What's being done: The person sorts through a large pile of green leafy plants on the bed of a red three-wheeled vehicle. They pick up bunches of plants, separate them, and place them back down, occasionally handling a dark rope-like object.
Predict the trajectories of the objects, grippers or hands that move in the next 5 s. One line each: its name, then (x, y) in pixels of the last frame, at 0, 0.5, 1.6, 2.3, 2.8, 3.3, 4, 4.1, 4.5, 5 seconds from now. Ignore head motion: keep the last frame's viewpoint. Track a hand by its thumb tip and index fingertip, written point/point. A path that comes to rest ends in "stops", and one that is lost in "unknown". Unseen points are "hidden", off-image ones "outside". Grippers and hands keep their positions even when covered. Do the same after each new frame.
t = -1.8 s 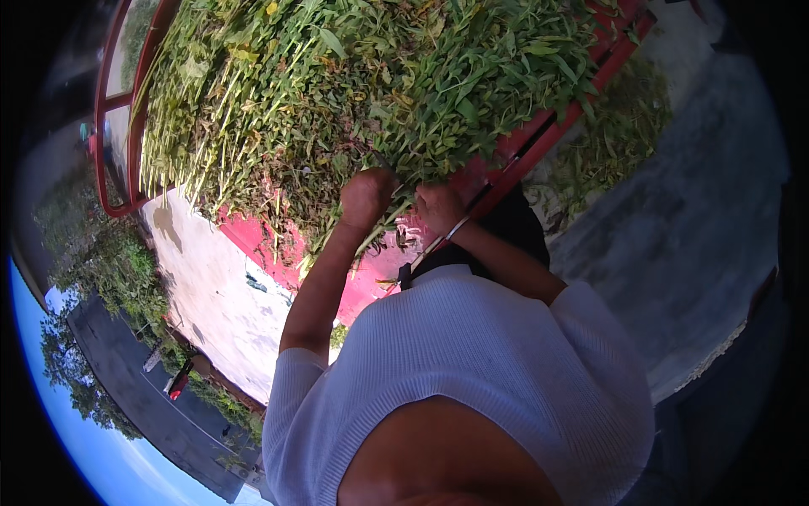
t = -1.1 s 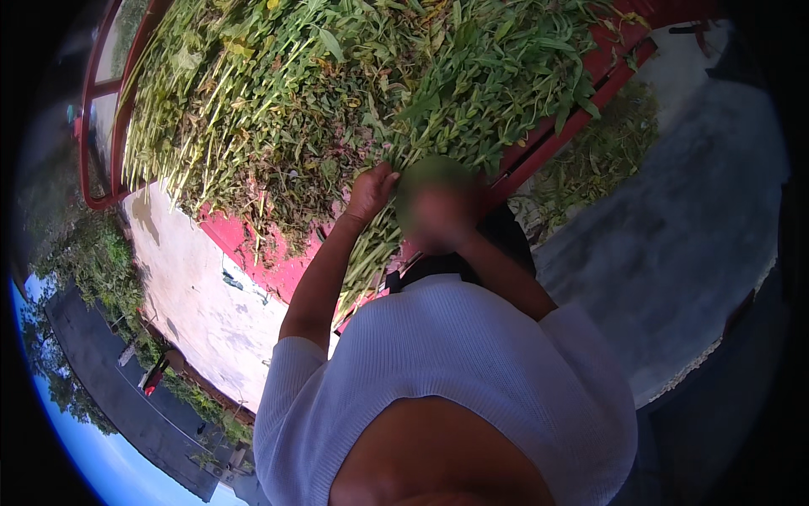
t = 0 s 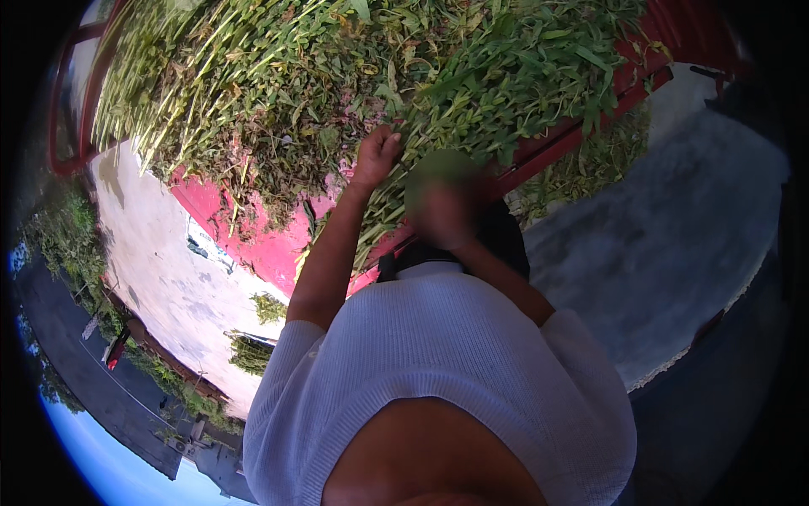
bundle of leafy green stalks: (440, 134) (428, 131) (443, 128) (446, 131) (446, 129) (447, 128) (447, 132) (446, 132) (451, 114) (443, 121)
left hand: (397, 136)/(392, 147) (380, 111)/(377, 122) (409, 153)/(400, 153) (411, 176)/(407, 169) (412, 170)/(409, 168) (414, 168)/(409, 170) (411, 174)/(404, 168) (410, 174)/(403, 169) (410, 169)/(409, 162) (405, 166)/(400, 163)
right hand: (425, 195)/(428, 200) (413, 177)/(415, 173) (407, 173)/(414, 172) (414, 155)/(420, 168) (407, 157)/(418, 174) (422, 165)/(414, 151) (417, 183)/(422, 182) (419, 182)/(421, 179) (420, 153)/(411, 147) (422, 157)/(423, 153)

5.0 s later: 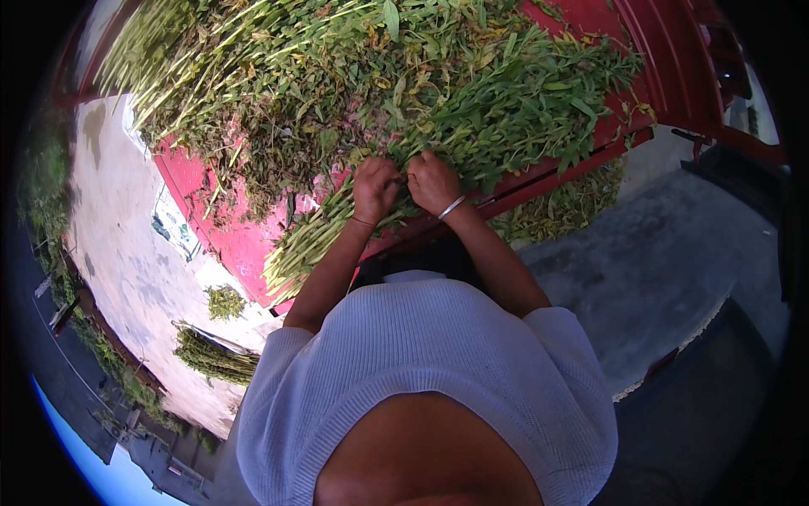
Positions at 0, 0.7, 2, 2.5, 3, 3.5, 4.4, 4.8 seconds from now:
bundle of leafy green stalks: (440, 145) (436, 157) (429, 147) (433, 161) (440, 155) (441, 155) (441, 158) (441, 163)
dark brown cloth tie: (401, 177) hidden (410, 201) stops
handful of plucked yellow-green leaves: hidden hidden hidden hidden (498, 107) (500, 124) (467, 78) (465, 70)
left hand: (396, 181)/(394, 176) (382, 214)/(366, 156) (394, 232)/(380, 198) (398, 224)/(397, 209) (396, 205)/(389, 177) (411, 212)/(389, 179) (412, 206)/(401, 184) (412, 207)/(404, 185)
right hand: (414, 175)/(415, 171) (456, 198)/(459, 198) (498, 148)/(499, 137) (436, 164)/(437, 150) (494, 97)/(493, 107) (491, 129)/(497, 123) (451, 84)/(455, 88) (404, 144)/(420, 125)

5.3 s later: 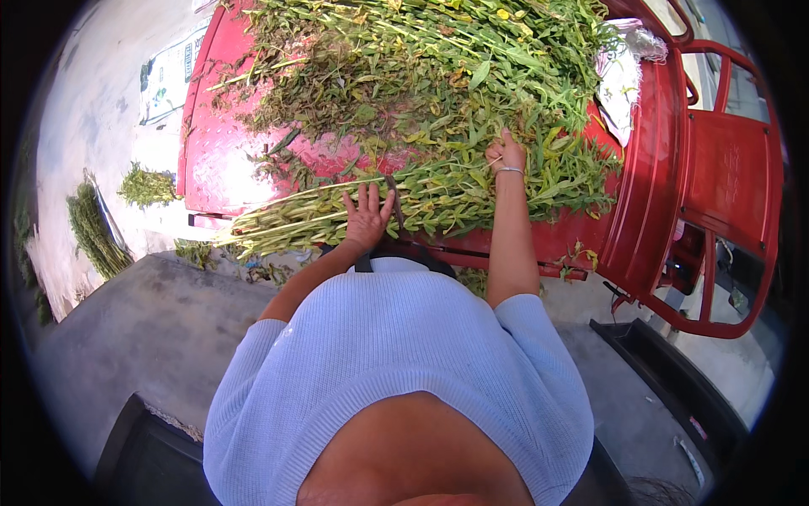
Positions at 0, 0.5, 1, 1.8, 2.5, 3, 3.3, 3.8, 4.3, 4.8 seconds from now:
handful of plucked yellow-green leaves: (498, 137) (483, 177) (552, 190) (540, 137) (553, 151) (610, 172) (560, 142) (613, 159) (543, 151) (556, 162)
right hand: (505, 129)/(503, 137) (465, 186)/(478, 176) (540, 182)/(541, 186) (530, 144)/(543, 141) (550, 157)/(549, 160) (603, 170)/(602, 172) (544, 142)/(562, 145) (600, 160)/(605, 164) (525, 165)/(541, 163) (553, 167)/(555, 170)

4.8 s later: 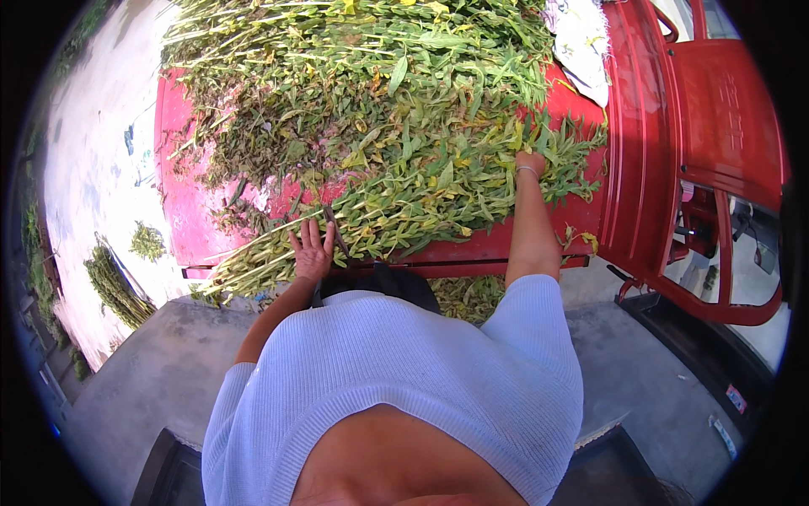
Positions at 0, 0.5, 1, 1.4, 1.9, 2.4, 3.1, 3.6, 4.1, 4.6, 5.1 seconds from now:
bundle of leafy green stalks: (389, 213) (396, 213) (398, 207) (401, 207) (401, 206) (400, 204) (400, 205) (398, 206) (397, 203) (393, 200) (415, 198)
handful of plucked yellow-green leaves: (526, 144) (621, 160) (451, 170) (470, 176) (471, 193) (426, 229) (487, 191) (550, 180) (578, 211) hidden hidden
left hand: (327, 244)/(329, 222) (331, 246)/(333, 224) (332, 241)/(333, 218) (333, 241)/(335, 218) (334, 241)/(335, 219) (331, 239)/(334, 217) (329, 238)/(333, 217) (331, 239)/(333, 217) (328, 238)/(332, 217) (337, 263)/(331, 208) (352, 245)/(338, 212)
right hand: (523, 151)/(528, 153) (611, 144)/(609, 143) (447, 181)/(453, 170) (460, 189)/(463, 172) (462, 195)/(464, 191) (415, 234)/(434, 230) (490, 189)/(494, 182) (535, 183)/(542, 173) (577, 208)/(578, 207) (453, 290)/(460, 278) (408, 249)/(375, 232)

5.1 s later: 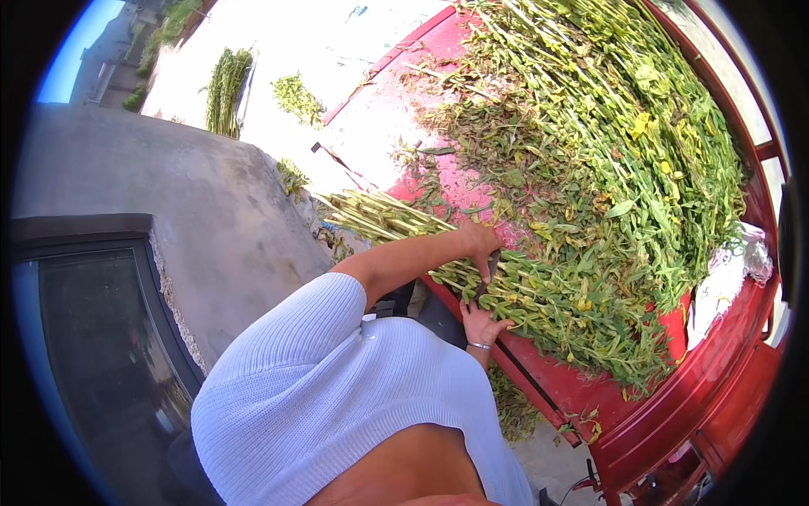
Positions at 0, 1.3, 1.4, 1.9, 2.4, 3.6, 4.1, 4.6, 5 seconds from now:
bundle of leafy green stalks: (521, 288) (324, 75) (300, 93) (307, 115) (307, 115) (307, 115) (307, 115) hidden hidden
dark brown cloth tie: (488, 272) hidden hidden (247, 107) (247, 107) hidden hidden hidden hidden
left hand: (484, 283)/(494, 248) (205, 124)/(214, 103) (211, 125)/(219, 112) (259, 162)/(262, 176) (284, 237)/(287, 244) (343, 217)/(341, 219) (420, 191)/(405, 181) (503, 253)/(508, 241) (494, 305)/(493, 301)
right hand: (512, 324)/(495, 288) (228, 131)/(235, 119) (224, 133)/(230, 123) (273, 107)/(282, 110) (320, 147)/(326, 145) (445, 308)/(446, 309) (455, 399)/(452, 400) (460, 437)/(466, 436) (612, 495)/(613, 495)

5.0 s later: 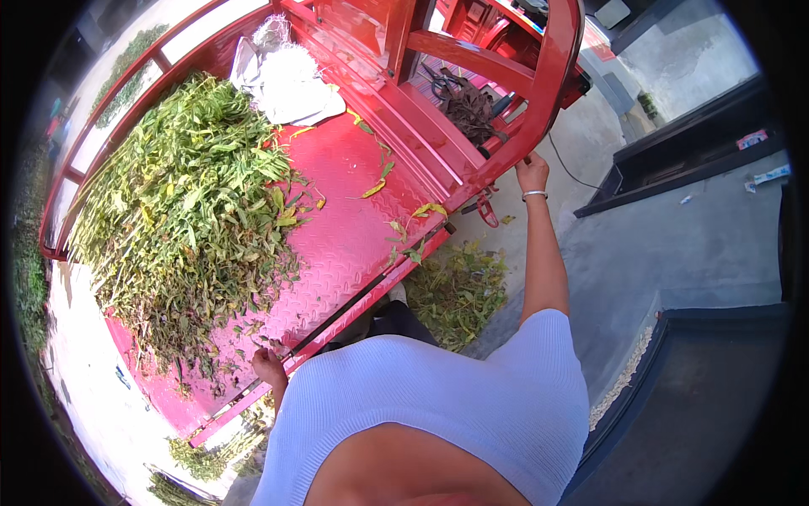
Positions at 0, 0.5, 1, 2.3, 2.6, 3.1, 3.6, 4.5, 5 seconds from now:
long dark brown cloth strip: hidden hidden (653, 115) (573, 131) (538, 171) (463, 175) (451, 198) (455, 250) (421, 254)
crumpled wad of brown cloth strips: hidden hidden (605, 145) (228, 317) (284, 284) (402, 259) (378, 309) (319, 330) (277, 323)
left hand: (271, 349)/(267, 349) (305, 329)/(301, 330) (342, 266)/(337, 260) (207, 291)/(211, 293) (274, 260)/(275, 252) (421, 241)/(421, 205) (385, 288)/(389, 286) (320, 292)/(323, 299) (263, 286)/(269, 293)
right hand: (518, 160)/(521, 158) (526, 100)/(520, 101) (685, 137)/(670, 132) (598, 136)/(592, 142) (553, 122)/(544, 125) (486, 124)/(455, 100) (530, 92)/(517, 79) (625, 166)/(619, 163) (596, 211)/(589, 216)

